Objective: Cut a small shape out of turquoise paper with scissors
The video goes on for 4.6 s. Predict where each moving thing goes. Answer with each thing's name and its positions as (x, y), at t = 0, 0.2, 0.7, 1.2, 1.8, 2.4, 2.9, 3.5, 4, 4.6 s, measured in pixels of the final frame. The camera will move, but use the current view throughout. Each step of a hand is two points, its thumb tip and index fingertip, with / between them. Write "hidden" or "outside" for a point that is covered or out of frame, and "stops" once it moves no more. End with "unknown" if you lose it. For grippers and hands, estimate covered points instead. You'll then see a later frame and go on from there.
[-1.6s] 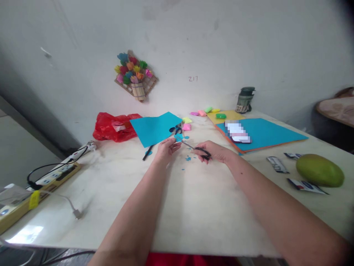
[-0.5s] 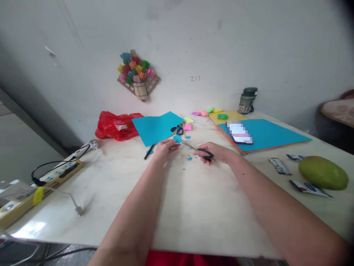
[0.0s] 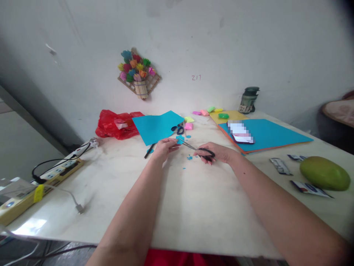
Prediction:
large black-handled scissors: (197, 150) (198, 149) (198, 151) (197, 151) (197, 151) (197, 151) (196, 150) (194, 154) stops
small turquoise paper cutout: (180, 140) (180, 139) (182, 142) (183, 143) (182, 143) (182, 143) (182, 142) (180, 148) stops
right hand: (196, 153)/(195, 158) (196, 153)/(195, 158) (196, 154)/(195, 160) (195, 155)/(195, 160) (195, 155)/(195, 160) (195, 154)/(197, 159) (195, 153)/(200, 158) (193, 160)/(194, 161) (192, 164)/(193, 161) (194, 161)/(193, 162)

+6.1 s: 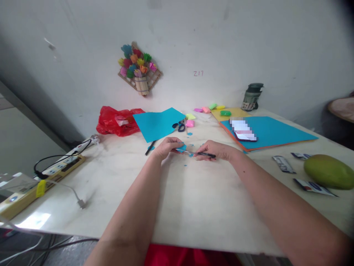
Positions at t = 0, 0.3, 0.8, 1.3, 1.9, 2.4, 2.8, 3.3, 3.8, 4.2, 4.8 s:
left hand: (184, 144)/(183, 146) (185, 145)/(184, 146) (184, 145)/(183, 146) (181, 140)/(181, 143) (181, 138)/(180, 140) (180, 139)/(180, 142) (181, 140)/(181, 143) stops

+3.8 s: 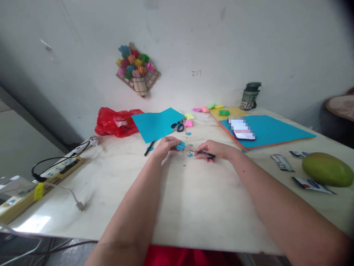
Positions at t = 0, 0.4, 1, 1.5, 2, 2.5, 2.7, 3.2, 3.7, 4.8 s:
large black-handled scissors: (196, 151) (196, 152) (195, 152) (195, 152) (194, 153) (194, 154) (194, 154) (194, 155) (194, 155) (200, 144)
small turquoise paper cutout: (180, 146) (180, 147) (180, 147) (181, 147) (181, 147) (181, 148) (181, 149) (181, 150) (181, 149) (173, 136)
right hand: (195, 158)/(194, 158) (195, 157)/(193, 158) (196, 158)/(193, 158) (195, 158)/(193, 158) (196, 159)/(193, 159) (196, 160)/(194, 161) (196, 160)/(194, 161) (196, 162)/(194, 161) (196, 163)/(195, 163) (197, 148)/(197, 147)

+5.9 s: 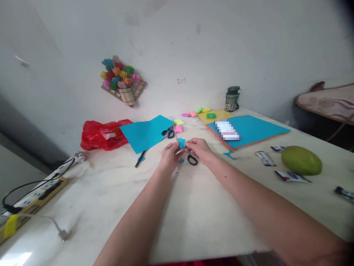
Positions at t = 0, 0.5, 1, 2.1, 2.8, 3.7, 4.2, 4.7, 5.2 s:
large black-handled scissors: (190, 155) (190, 155) (190, 155) (191, 150) (193, 146) (187, 141) (192, 141) (192, 145) (189, 149)
small turquoise paper cutout: (181, 143) (181, 149) (180, 149) (176, 147) (180, 149) (182, 152) (178, 149) stops
left hand: (180, 142)/(179, 145) (180, 148)/(177, 150) (179, 148)/(177, 149) (176, 147)/(176, 148) (180, 147)/(179, 149) (184, 150)/(181, 152) (180, 148)/(177, 148) (177, 148)/(176, 148) (177, 149)/(177, 151)
right hand: (185, 144)/(185, 145) (185, 146)/(184, 148) (189, 144)/(188, 146) (198, 154)/(197, 153) (193, 150)/(196, 149) (186, 148)/(185, 141) (187, 145)/(190, 141) (188, 148)/(191, 150) (188, 153)/(190, 157)

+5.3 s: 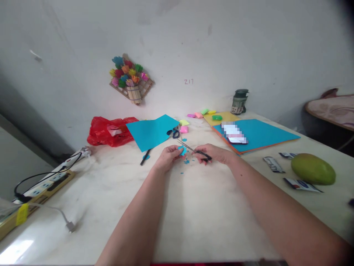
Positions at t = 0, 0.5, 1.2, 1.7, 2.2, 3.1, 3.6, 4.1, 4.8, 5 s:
large black-handled scissors: (195, 151) (194, 152) (193, 152) (192, 152) (197, 146) (199, 144) (206, 138) (208, 136) (177, 151) (170, 146)
small turquoise paper cutout: (183, 151) (183, 151) (182, 152) (182, 152) (175, 145) (173, 154) (212, 160) (205, 145) (180, 143) (170, 139)
left hand: (184, 149)/(183, 151) (184, 150)/(184, 153) (183, 150)/(185, 152) (183, 149)/(184, 151) (174, 142)/(173, 144) (174, 153)/(171, 153) (212, 159)/(209, 160) (202, 141)/(203, 144) (180, 139)/(180, 142) (169, 136)/(169, 138)
right hand: (195, 155)/(196, 159) (198, 157)/(193, 159) (195, 158)/(195, 160) (195, 156)/(193, 160) (194, 150)/(200, 150) (195, 147)/(201, 147) (204, 140)/(207, 140) (208, 139)/(209, 139) (181, 156)/(179, 152) (185, 154)/(183, 149)

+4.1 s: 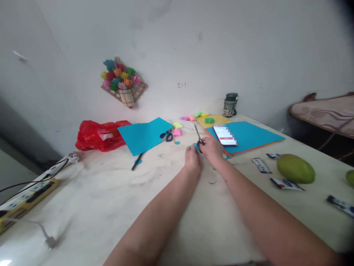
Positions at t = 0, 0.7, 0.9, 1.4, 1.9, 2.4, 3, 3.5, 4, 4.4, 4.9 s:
large black-handled scissors: (200, 139) (169, 154) (161, 150) (168, 156) (170, 155) (170, 154) (170, 155) (170, 155) (170, 155) (172, 156) (166, 156)
small turquoise paper cutout: (196, 148) (171, 147) (161, 142) (170, 148) (177, 151) (177, 152) (176, 152) (176, 153) (176, 151) (179, 154) (174, 155)
smartphone with lit screen: (225, 136) (225, 136) (225, 136) (225, 136) (225, 136) (222, 132) (211, 128) (193, 125) stops
left hand: (193, 144)/(195, 147) (172, 142)/(171, 145) (161, 139)/(161, 142) (170, 146)/(170, 148) (180, 147)/(176, 152) (180, 148)/(174, 152) (179, 147)/(174, 152) (179, 148)/(174, 153) (178, 147)/(175, 152) (180, 151)/(177, 153) (175, 152)/(172, 153)
right hand: (199, 142)/(200, 141) (173, 160)/(171, 156) (177, 157)/(175, 152) (188, 162)/(192, 151) (201, 144)/(205, 138) (217, 141)/(233, 132) (209, 133)/(223, 123) (191, 131)/(201, 122) (189, 132)/(195, 128) (213, 130)/(216, 134) (215, 138)/(213, 139)

